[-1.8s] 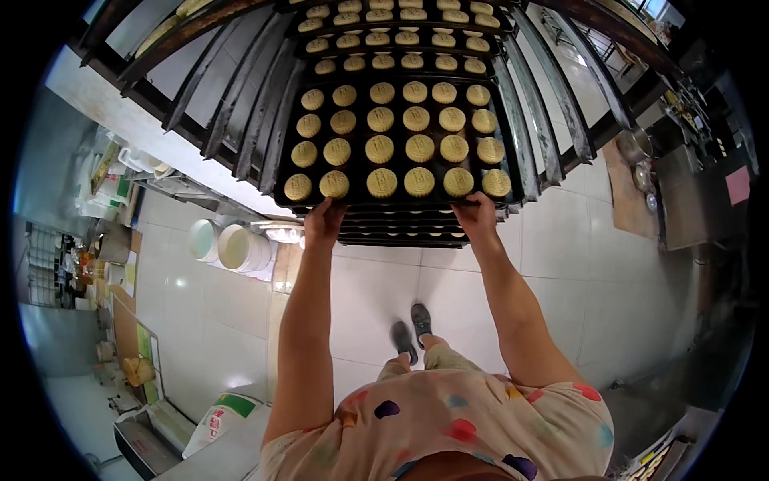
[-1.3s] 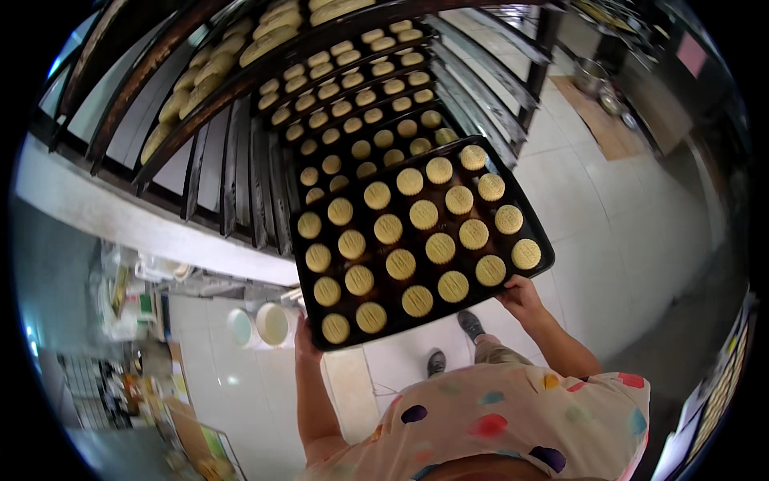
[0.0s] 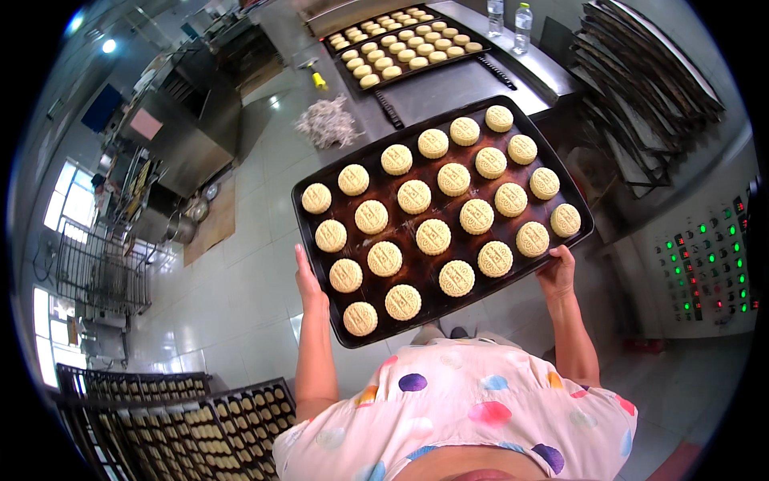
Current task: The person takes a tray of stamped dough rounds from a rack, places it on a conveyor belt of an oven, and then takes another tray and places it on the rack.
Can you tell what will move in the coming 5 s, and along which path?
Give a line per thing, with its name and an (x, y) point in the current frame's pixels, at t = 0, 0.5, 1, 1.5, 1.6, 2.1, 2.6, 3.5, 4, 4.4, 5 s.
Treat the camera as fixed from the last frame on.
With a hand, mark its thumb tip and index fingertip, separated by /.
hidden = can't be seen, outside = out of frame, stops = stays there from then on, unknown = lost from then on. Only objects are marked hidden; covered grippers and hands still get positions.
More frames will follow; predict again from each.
black baking tray of stamped dough rounds: (439, 214) (431, 227) (432, 224) (424, 222) (427, 217) (424, 215) (426, 220) (414, 220) (412, 221) (418, 217) (417, 211)
left hand: (297, 247)/(312, 248) (295, 229)/(313, 225) (308, 235)/(321, 245) (313, 232)/(312, 242) (313, 231)/(309, 240) (315, 288)/(317, 286) (311, 316)/(329, 313) (308, 318)/(337, 316) (307, 314)/(333, 312) (324, 332)/(335, 334) (253, 334)/(276, 334)
right hand: (553, 250)/(545, 238) (548, 273)/(542, 261) (539, 271)/(529, 260) (538, 266)/(529, 253) (538, 267)/(529, 256) (540, 271)/(529, 260) (534, 274)/(525, 268) (535, 272)/(530, 270) (534, 269)/(526, 263) (515, 280)/(513, 265) (516, 278)/(518, 265)

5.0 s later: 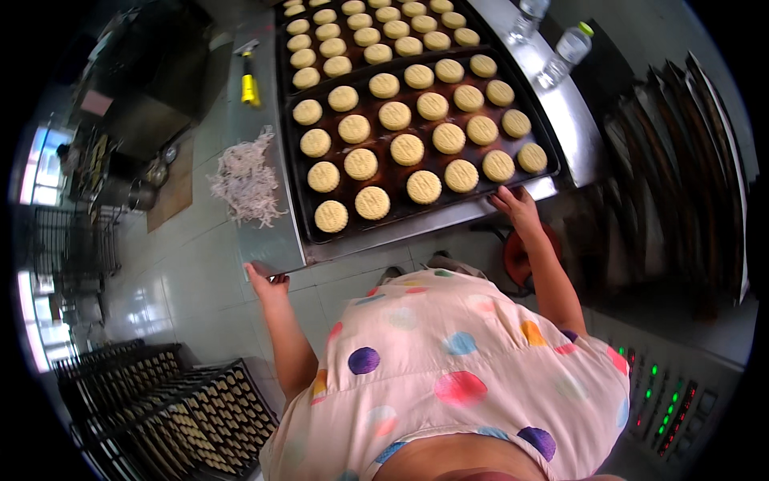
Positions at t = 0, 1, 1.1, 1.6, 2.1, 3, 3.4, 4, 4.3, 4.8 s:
black baking tray of stamped dough rounds: (415, 130) (419, 130) (415, 127) (417, 126) (415, 132) (418, 129) (416, 127) (415, 123) (404, 99) (404, 99)
left hand: (246, 260)/(267, 262) (254, 255)/(267, 271) (254, 255)/(267, 272) (254, 258)/(266, 273) (255, 261)/(269, 278) (251, 265)/(265, 278) (251, 267)/(265, 271) (248, 268)/(260, 264) (250, 262)/(265, 267) (335, 323)/(339, 325)
right hand: (504, 189)/(504, 182) (513, 177)/(508, 180) (511, 177)/(507, 180) (517, 175)/(506, 170) (511, 176)/(514, 187) (503, 179)/(502, 189) (500, 179)/(498, 189) (495, 180)/(491, 189) (494, 272)/(491, 273) (476, 383)/(477, 380)

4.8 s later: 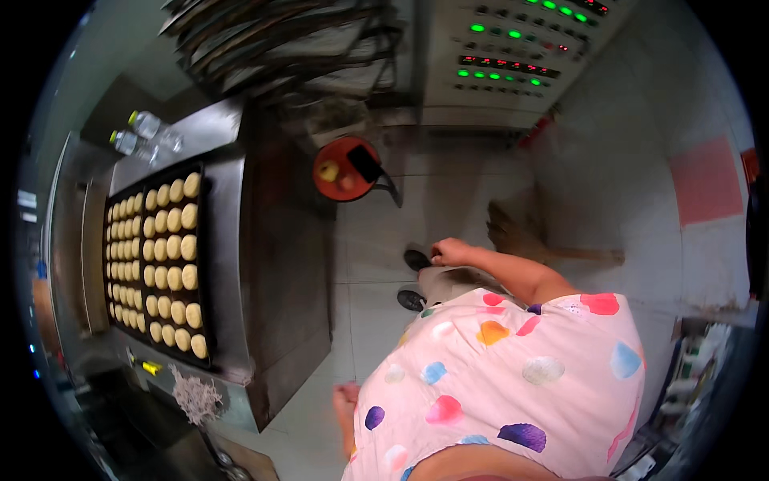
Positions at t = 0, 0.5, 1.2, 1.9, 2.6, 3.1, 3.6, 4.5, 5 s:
left hand: (339, 383)/(345, 380) (376, 299)/(379, 302) (457, 292)/(452, 296) (479, 314)/(473, 319) (477, 363)/(472, 363) outside outside unknown
right hand: (439, 260)/(439, 257) (536, 244)/(536, 243) (563, 248)/(564, 250) (556, 237)/(557, 238) (539, 253)/(539, 252) (450, 379)/(447, 375) outside unknown

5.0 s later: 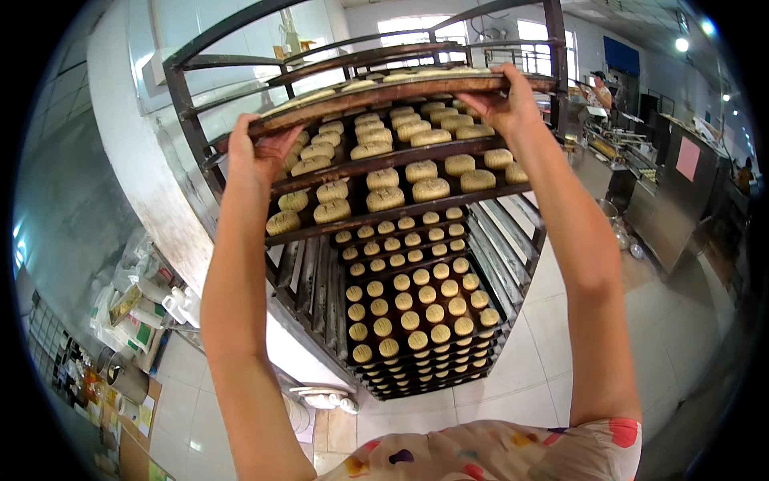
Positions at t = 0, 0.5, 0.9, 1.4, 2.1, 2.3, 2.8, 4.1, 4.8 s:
black baking tray of stamped dough rounds: (373, 88) (281, 90) (454, 204) outside hidden hidden hidden hidden hidden
left hand: (256, 110)/(270, 118) (144, 200)/(190, 168) (156, 284)/(175, 258) outside unknown

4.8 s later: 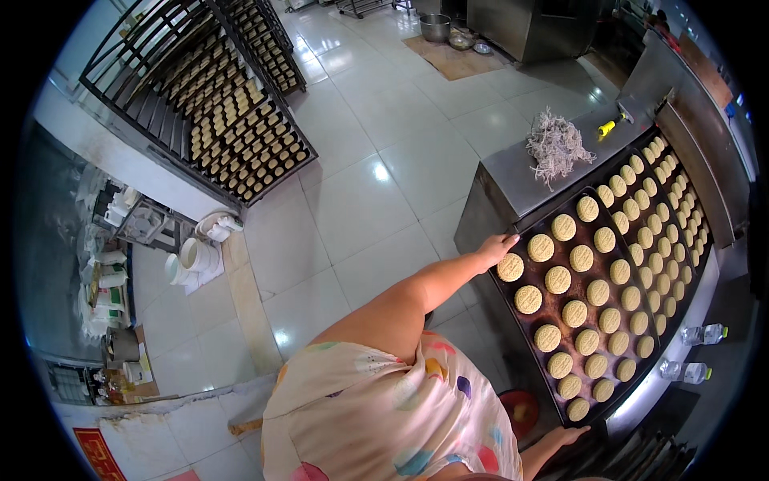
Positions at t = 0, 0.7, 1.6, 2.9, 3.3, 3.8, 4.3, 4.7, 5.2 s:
left hand: (517, 237)/(514, 241) (509, 230)/(506, 235) (506, 226)/(495, 236) (498, 223)/(489, 230) (498, 221)/(488, 228) (496, 219)/(485, 226) (499, 223)/(483, 233) stops
right hand: (590, 425)/(583, 426) (587, 423)/(583, 420) (583, 422)/(576, 421) (575, 429)/(567, 426) (574, 429)/(566, 426) (573, 428)/(566, 423) (571, 426)/(563, 424) stops

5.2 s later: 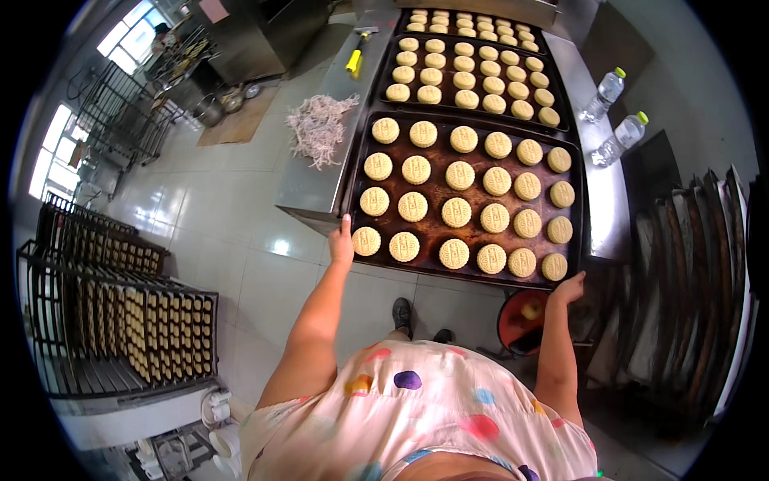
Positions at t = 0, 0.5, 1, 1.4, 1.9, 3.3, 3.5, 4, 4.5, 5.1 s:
black baking tray of stamped dough rounds: (469, 196) (471, 191) (476, 192) (475, 194) (470, 188) stops
left hand: (347, 215)/(351, 232) (348, 208)/(351, 233) (350, 217)/(355, 241) (349, 217)/(354, 241) (340, 216)/(358, 228) (335, 205)/(348, 216) (335, 206)/(348, 216) (333, 222)/(358, 230) (338, 235)/(363, 245) (359, 255)/(370, 263)
right hand: (583, 271)/(578, 273) (585, 268)/(575, 272) (589, 271)/(582, 275) (587, 271)/(582, 275) (587, 274)/(573, 270) (583, 268)/(565, 263) (582, 268)/(564, 264) (543, 282)/(538, 287) (513, 258)/(531, 229) (515, 257)/(521, 231)

